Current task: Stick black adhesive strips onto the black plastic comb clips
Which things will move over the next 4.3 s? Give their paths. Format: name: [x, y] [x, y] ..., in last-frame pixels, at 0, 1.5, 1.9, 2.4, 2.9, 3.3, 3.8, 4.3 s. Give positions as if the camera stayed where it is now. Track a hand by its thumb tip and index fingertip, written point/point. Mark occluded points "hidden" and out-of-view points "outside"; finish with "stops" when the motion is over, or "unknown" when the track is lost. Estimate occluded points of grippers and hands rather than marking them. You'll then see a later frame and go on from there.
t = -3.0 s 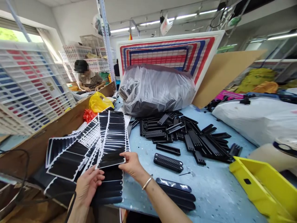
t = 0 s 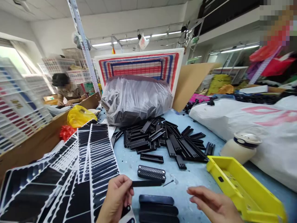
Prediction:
black adhesive strip: [147, 183] [153, 177] [160, 173] [156, 178] [171, 179] [169, 169] [157, 177] [160, 182]
black plastic comb clip: [151, 176] [151, 176] [150, 176] [150, 182] [153, 183] stops
black plastic comb clip: [152, 170] [152, 170] [151, 170] [150, 172] [151, 172] [150, 165] stops
left hand: [134, 177]/[131, 187] [137, 172]/[137, 174] [138, 178]/[141, 173] [140, 187]/[144, 179] [139, 173]/[145, 171] [140, 165]/[144, 165] [137, 183]/[143, 181] [137, 174]/[142, 176]
right hand: [189, 195]/[184, 192] [160, 181]/[155, 181] [164, 176]/[161, 177] [160, 180]/[157, 182] [166, 179]/[165, 181] [171, 172]/[170, 176] [161, 181]/[158, 181] [163, 185]/[160, 186]

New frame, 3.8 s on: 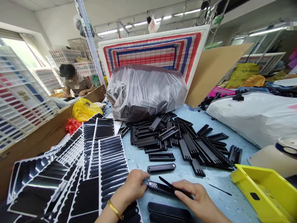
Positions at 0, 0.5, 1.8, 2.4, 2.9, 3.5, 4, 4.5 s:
black adhesive strip: [170, 185] [173, 191] [174, 192] [173, 191] [172, 191] [172, 191] [175, 180] [160, 186]
black plastic comb clip: [161, 188] [165, 190] [167, 191] [167, 191] [166, 190] [167, 191] [164, 189] [160, 189]
left hand: [145, 187]/[152, 185] [145, 177]/[150, 178] [152, 167]/[148, 168] [153, 168]/[149, 168] [153, 168]/[149, 168] [149, 167]/[147, 170] [149, 191]/[153, 185] [147, 190]/[151, 185]
right hand: [174, 190]/[170, 189] [178, 195]/[173, 196] [178, 197]/[173, 196] [179, 198]/[174, 198] [178, 197]/[174, 198] [178, 196]/[174, 197] [178, 183]/[172, 181] [169, 189]/[164, 189]

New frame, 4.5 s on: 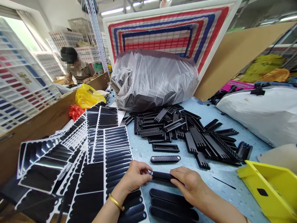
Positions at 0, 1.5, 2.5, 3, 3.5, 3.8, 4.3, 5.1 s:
left hand: [150, 178]/[154, 174] [151, 178]/[153, 174] [153, 172]/[152, 176] [154, 171]/[154, 179] stops
right hand: [173, 178]/[167, 178] [171, 180]/[169, 183] [171, 182]/[168, 185] [170, 181]/[167, 184] [170, 182]/[166, 183] [170, 182]/[167, 183] [171, 182]/[166, 183] [175, 181]/[170, 181]

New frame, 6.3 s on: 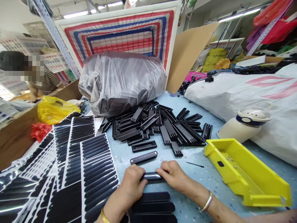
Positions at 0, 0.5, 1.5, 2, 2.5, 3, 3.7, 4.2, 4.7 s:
sheet of black adhesive strips: [99, 175] [99, 175] [99, 175] [99, 175] [101, 188] [102, 191] [102, 188] [103, 186] [101, 174]
black adhesive strip: [151, 175] [144, 176] [146, 184] [147, 185] stops
black adhesive strip: hidden hidden hidden hidden hidden outside [123, 193] [145, 180] [142, 177]
black plastic comb clip: [151, 177] [144, 178] [146, 185] stops
left hand: [144, 181]/[145, 178] [144, 181]/[146, 178] [135, 179]/[136, 187] [71, 197]/[76, 195] outside outside unknown
right hand: [155, 168]/[166, 176] [147, 173]/[154, 179] [153, 179]/[156, 190] [130, 168]/[131, 173] outside outside [129, 178]/[134, 185] [164, 187]/[159, 180] [164, 173]/[159, 165]

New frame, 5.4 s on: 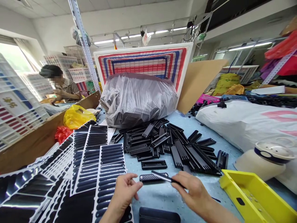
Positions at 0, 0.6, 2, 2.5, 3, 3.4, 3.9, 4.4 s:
black adhesive strip: [163, 177] [156, 189] [152, 190] stops
black plastic comb clip: [153, 178] [155, 191] [152, 192] stops
left hand: [143, 184]/[140, 178] [142, 195]/[146, 187] [144, 189]/[144, 187] [144, 188]/[144, 187] [145, 188]/[144, 187] stops
right hand: [172, 182]/[167, 183] [165, 192]/[161, 192] [163, 193]/[162, 199] [162, 195]/[160, 198] [161, 196]/[157, 195] stops

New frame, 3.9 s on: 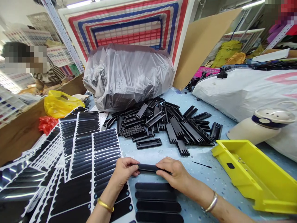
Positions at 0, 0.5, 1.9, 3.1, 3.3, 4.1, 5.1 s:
black adhesive strip: [148, 167] [149, 167] [159, 167] [153, 179] [153, 178] hidden hidden
black plastic comb clip: [155, 187] [155, 187] [155, 187] [155, 187] [154, 185] [152, 159] [155, 166]
black plastic comb clip: [148, 169] [149, 169] [159, 169] [153, 180] [153, 179] [150, 154] [152, 161]
bunch of black comb clips with strips: [158, 207] [158, 207] [158, 207] [158, 207] [155, 210] [154, 172] [160, 179]
left hand: [141, 166]/[140, 165] [142, 166]/[141, 165] [159, 171]/[156, 166] [146, 213]/[140, 171] outside/[139, 171] [139, 151]/[137, 163] [140, 157]/[136, 165]
right hand: [157, 170]/[153, 169] [157, 172]/[153, 170] [163, 164]/[167, 171] [168, 181]/[165, 170] [170, 216]/[164, 173] [157, 148]/[159, 169] [166, 155]/[171, 166]

